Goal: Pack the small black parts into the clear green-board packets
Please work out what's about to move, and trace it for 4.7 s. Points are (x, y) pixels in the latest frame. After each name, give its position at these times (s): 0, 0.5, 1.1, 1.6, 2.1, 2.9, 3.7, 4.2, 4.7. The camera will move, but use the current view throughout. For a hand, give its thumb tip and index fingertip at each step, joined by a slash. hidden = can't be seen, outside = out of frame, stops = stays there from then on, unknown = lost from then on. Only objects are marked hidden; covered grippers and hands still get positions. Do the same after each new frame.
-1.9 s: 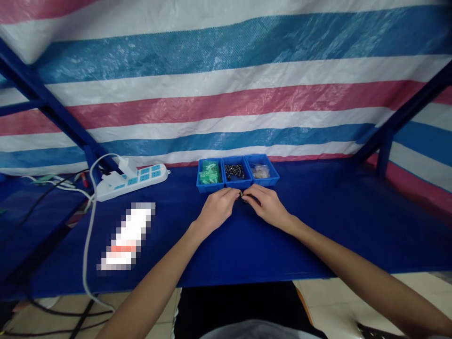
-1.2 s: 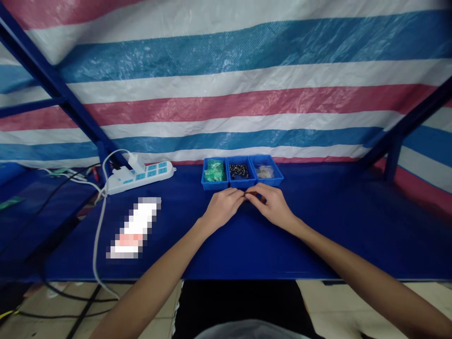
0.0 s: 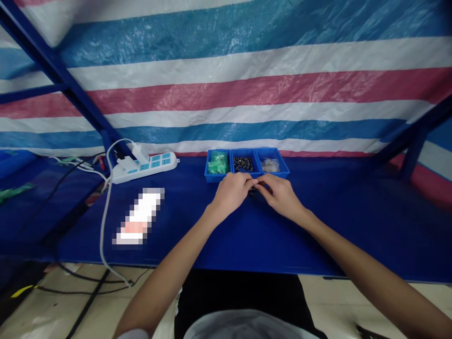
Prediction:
small black part: (254, 183) (253, 185) (254, 185) (251, 185) (250, 181) (258, 165) hidden hidden hidden
left hand: (256, 178)/(254, 188) (250, 188)/(253, 186) (250, 185)/(253, 184) (250, 188)/(252, 186) (249, 187)/(245, 188) (241, 181)/(245, 179) (243, 186)/(246, 186) (245, 190)/(249, 187) (249, 188)/(250, 187)
right hand: (257, 185)/(255, 187) (254, 186)/(252, 190) (252, 189)/(254, 197) (252, 186)/(256, 194) (250, 180)/(253, 190) (259, 163)/(257, 163) (256, 189)/(250, 189) (255, 182)/(250, 182) (255, 183)/(252, 183)

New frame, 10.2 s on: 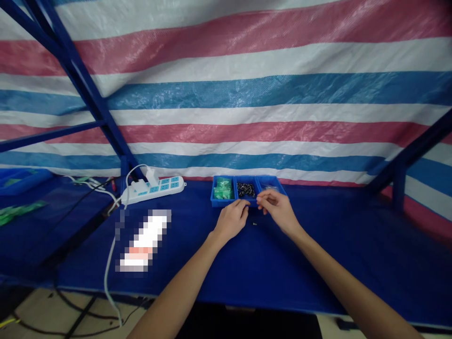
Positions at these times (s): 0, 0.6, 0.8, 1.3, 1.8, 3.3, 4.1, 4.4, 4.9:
small black part: (254, 224) (255, 223) (254, 221) (252, 215) (251, 214) (251, 207) (249, 203) (253, 205) (253, 206)
left hand: (246, 208)/(251, 206) (246, 210)/(249, 210) (246, 210)/(249, 211) (248, 217)/(249, 216) (250, 218)/(250, 217) (249, 212)/(254, 207) (249, 205)/(251, 206) (250, 206)/(252, 211) (252, 209)/(252, 208)
right hand: (255, 197)/(257, 196) (254, 225)/(252, 224) (254, 224)/(253, 226) (255, 217)/(252, 218) (255, 215)/(251, 217) (255, 210)/(253, 212) (251, 208)/(249, 207) (254, 209)/(250, 207) (253, 206)/(249, 212)

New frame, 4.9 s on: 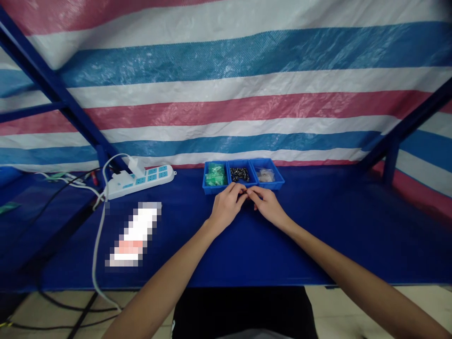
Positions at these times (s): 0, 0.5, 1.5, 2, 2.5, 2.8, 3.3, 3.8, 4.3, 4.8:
left hand: (246, 194)/(246, 193) (245, 190)/(245, 195) (246, 194)/(246, 193) (247, 194)/(247, 198) (242, 189)/(244, 190) (237, 187)/(241, 184) (217, 230)/(213, 217) (228, 227)/(216, 208) unknown
right hand: (247, 191)/(243, 197) (246, 196)/(248, 204) (247, 192)/(248, 197) (252, 193)/(245, 192) (250, 188)/(249, 191) (253, 181)/(254, 179) (276, 230)/(275, 207) unknown

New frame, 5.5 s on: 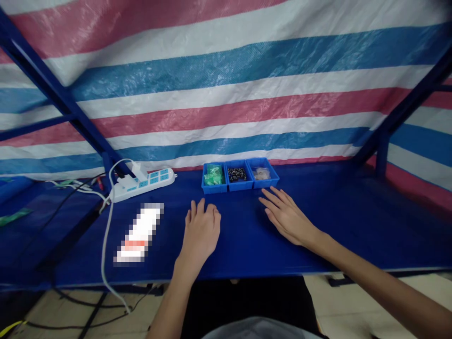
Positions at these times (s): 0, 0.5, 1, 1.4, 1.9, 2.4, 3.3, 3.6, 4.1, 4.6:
blue plastic bin: (215, 178) (213, 178) (211, 184) (210, 190) (220, 196) (237, 193) (215, 191) (243, 195) (213, 172) (214, 179)
bunch of clear green-board packets: (214, 175) (213, 175) (211, 182) (210, 189) (226, 197) (231, 201) (238, 208) (256, 196) (239, 206) (242, 208)
left hand: (215, 209)/(215, 206) (206, 167)/(207, 161) unknown
right hand: (266, 212)/(256, 198) (249, 193)/(242, 180) (242, 201)/(229, 187) (234, 218)/(222, 198) (239, 211)/(229, 187) (244, 211)/(231, 194) (249, 227)/(238, 195) (234, 227)/(226, 211) (237, 221)/(228, 207) (261, 183)/(255, 180)

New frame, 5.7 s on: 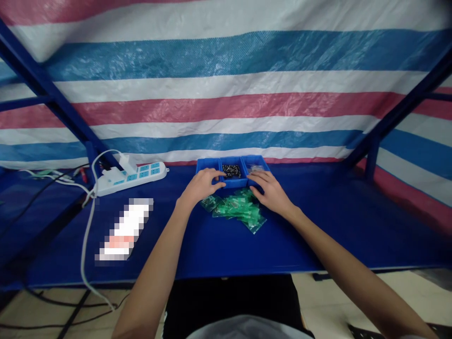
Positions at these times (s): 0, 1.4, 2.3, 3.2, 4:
bunch of clear green-board packets: (235, 206) (236, 208) (235, 215) (240, 218) (241, 221)
left hand: (224, 182)/(225, 176) (232, 228)/(229, 226) (232, 243)/(227, 224) (229, 211)/(224, 196) (236, 210)/(235, 195)
right hand: (252, 188)/(246, 178) (252, 236)/(246, 215) (262, 226)/(255, 210) (252, 210)/(245, 195) (243, 205)/(237, 194)

